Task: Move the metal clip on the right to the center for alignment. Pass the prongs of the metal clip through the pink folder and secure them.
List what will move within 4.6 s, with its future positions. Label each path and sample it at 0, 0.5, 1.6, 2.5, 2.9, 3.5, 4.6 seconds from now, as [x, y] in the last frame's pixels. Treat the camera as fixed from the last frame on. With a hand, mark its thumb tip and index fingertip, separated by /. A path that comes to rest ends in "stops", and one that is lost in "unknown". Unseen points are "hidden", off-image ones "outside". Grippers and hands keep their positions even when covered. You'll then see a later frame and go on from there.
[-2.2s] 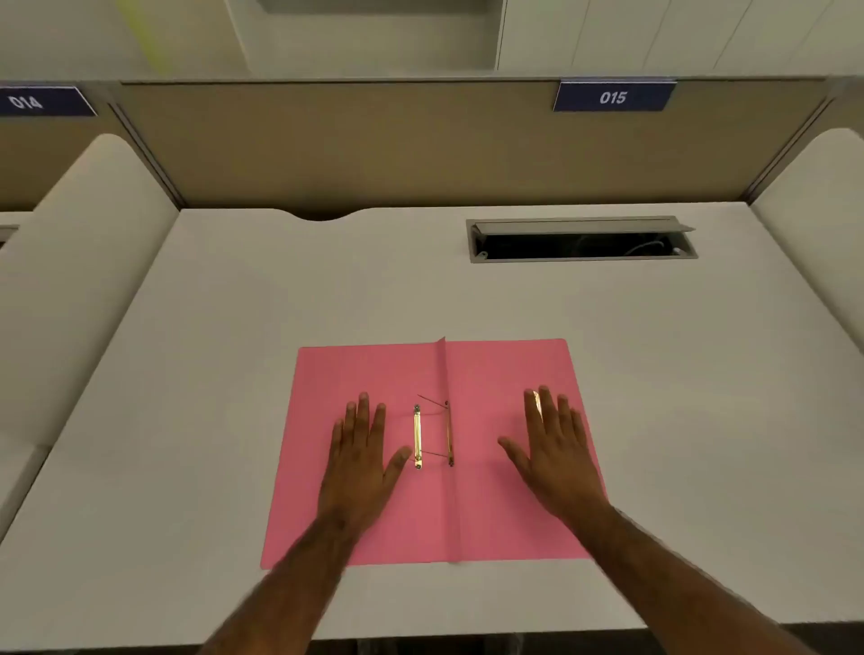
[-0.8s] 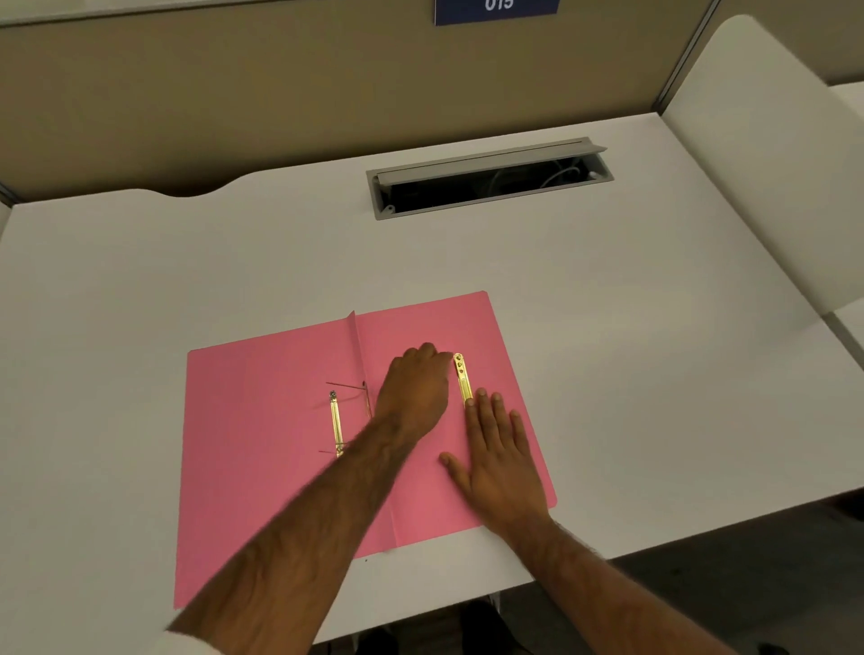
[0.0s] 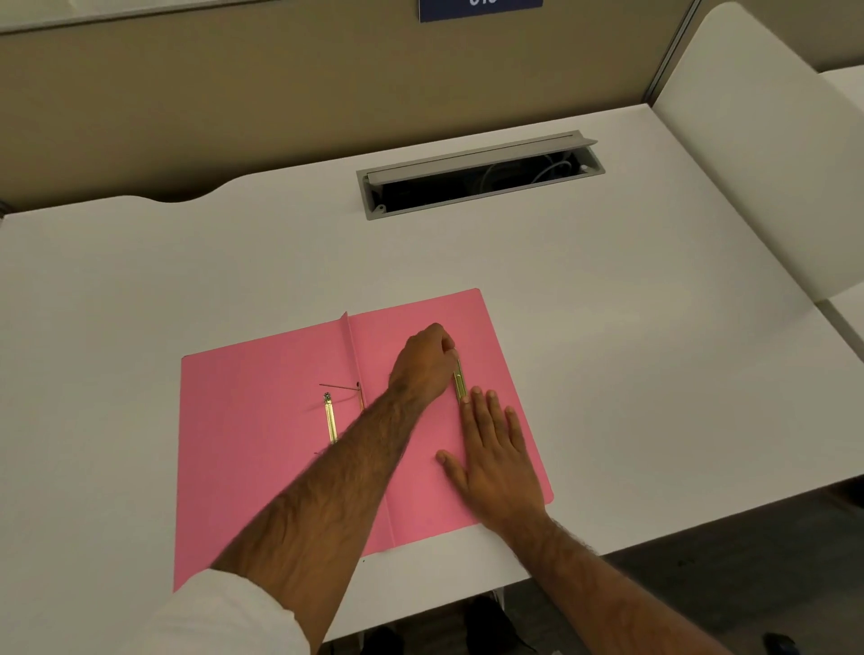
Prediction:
gold metal clip bar with holes: [459, 380] [435, 380] [315, 413] [310, 413] [310, 415] [322, 397] [296, 403]
left hand: [448, 351]/[450, 348] [416, 350]/[423, 343] [315, 383]/[327, 385] [317, 393]/[327, 392] [327, 401]/[326, 403] [322, 397]/[331, 396] [312, 390]/[318, 395]
right hand: [442, 450]/[469, 397] [444, 406]/[447, 387] [337, 415]/[332, 416] [334, 417]/[328, 420] [323, 418]/[322, 420] [335, 396]/[325, 395] [319, 401]/[309, 384]

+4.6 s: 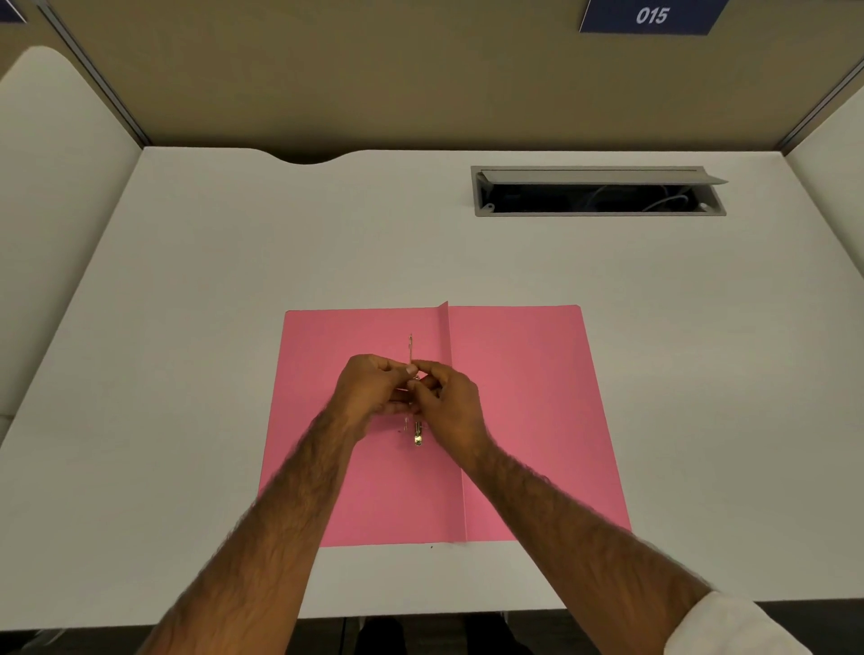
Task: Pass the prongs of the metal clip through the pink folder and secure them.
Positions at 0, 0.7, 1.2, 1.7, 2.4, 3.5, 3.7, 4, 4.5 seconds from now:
gold metal clip bar with holes: [410, 381] [412, 396] [414, 393] [427, 391] [423, 399] [451, 410] [453, 410] [457, 408] [460, 412]
left hand: [414, 371]/[415, 377] [416, 385]/[423, 387] [419, 380]/[421, 383] [434, 379]/[429, 390] [431, 385]/[432, 391] [461, 391]/[453, 408] [464, 390]/[452, 404] [454, 394]/[451, 404] [453, 401]/[456, 401]
right hand: [419, 383]/[411, 365] [434, 373]/[428, 374] [434, 369]/[431, 373] [453, 373]/[445, 365] [441, 428]/[428, 417] [458, 415]/[462, 410] [458, 416]/[463, 411] [459, 416]/[466, 409] [473, 416]/[472, 423]

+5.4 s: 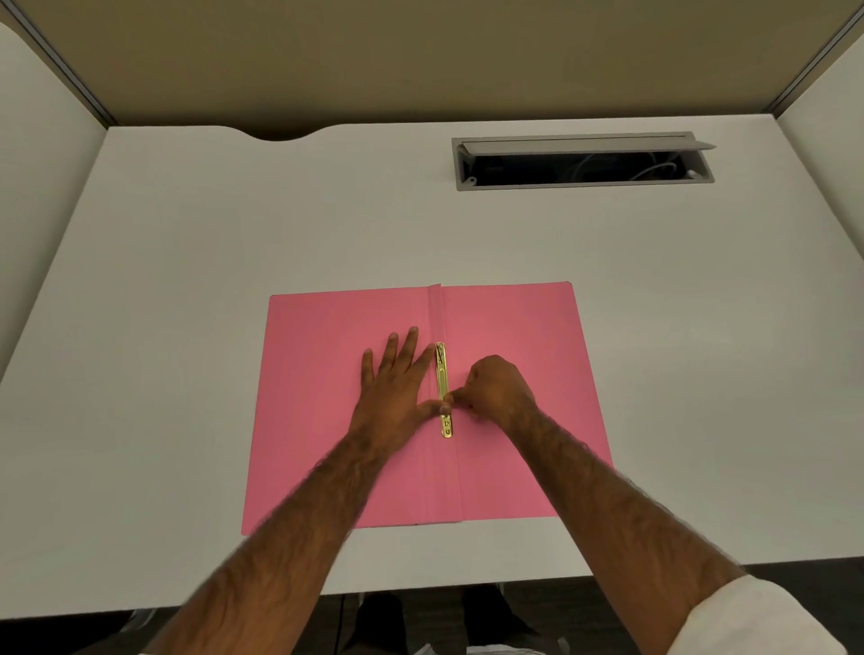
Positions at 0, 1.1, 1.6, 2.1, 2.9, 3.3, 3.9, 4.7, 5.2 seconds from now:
left hand: [449, 402]/[429, 340] [447, 404]/[411, 323] [450, 404]/[403, 323] [449, 404]/[406, 325] [446, 407]/[432, 346] [445, 407]/[434, 346] [444, 408]/[436, 346] [445, 405]/[446, 359] [443, 408]/[446, 359]
right hand: [446, 394]/[468, 396] [446, 349]/[446, 347] [444, 344]/[440, 341] [442, 341]/[439, 340] [444, 342]/[444, 339] [442, 339]/[439, 339] [444, 341]/[455, 328] [452, 428]/[444, 414] [461, 439]/[454, 432]

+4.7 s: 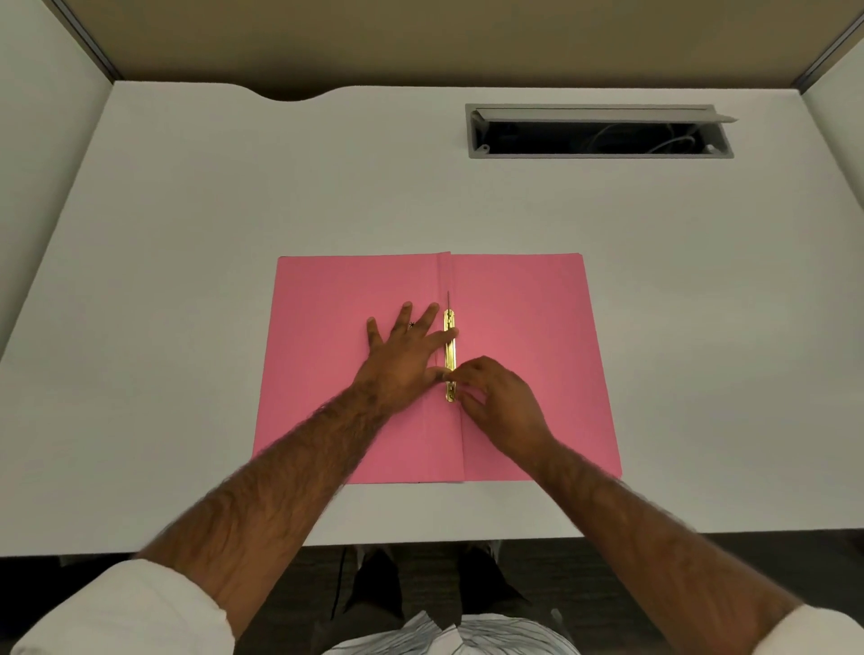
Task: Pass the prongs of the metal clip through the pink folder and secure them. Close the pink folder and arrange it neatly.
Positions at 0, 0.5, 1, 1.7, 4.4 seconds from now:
pink folder: [436, 362] [436, 362] [436, 362] [436, 362] [488, 315]
left hand: [451, 370]/[454, 325] [449, 374]/[454, 325] [450, 373]/[454, 325] [450, 373]/[452, 326] [442, 236]/[439, 225]
right hand: [457, 391]/[450, 378] [466, 403]/[460, 396] [453, 410]/[454, 411] [454, 430]/[455, 408] [530, 190]/[515, 184]

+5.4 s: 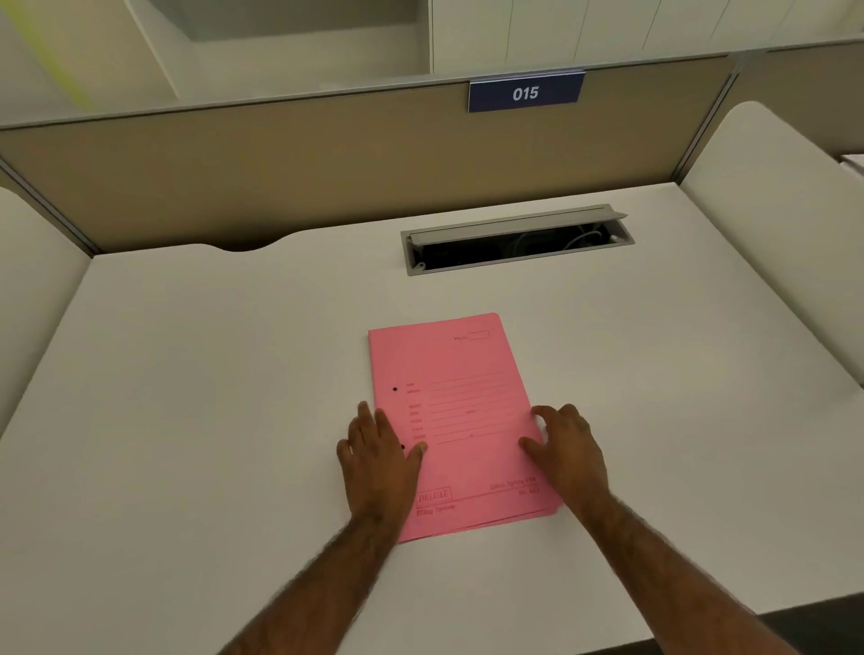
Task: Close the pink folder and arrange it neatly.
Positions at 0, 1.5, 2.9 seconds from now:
pink folder: [452, 424] [325, 334] [305, 278]
left hand: [420, 439]/[377, 412] [307, 405]/[288, 363] [291, 340]/[265, 315]
right hand: [523, 438]/[535, 413] [369, 394]/[380, 350] [357, 331]/[351, 300]

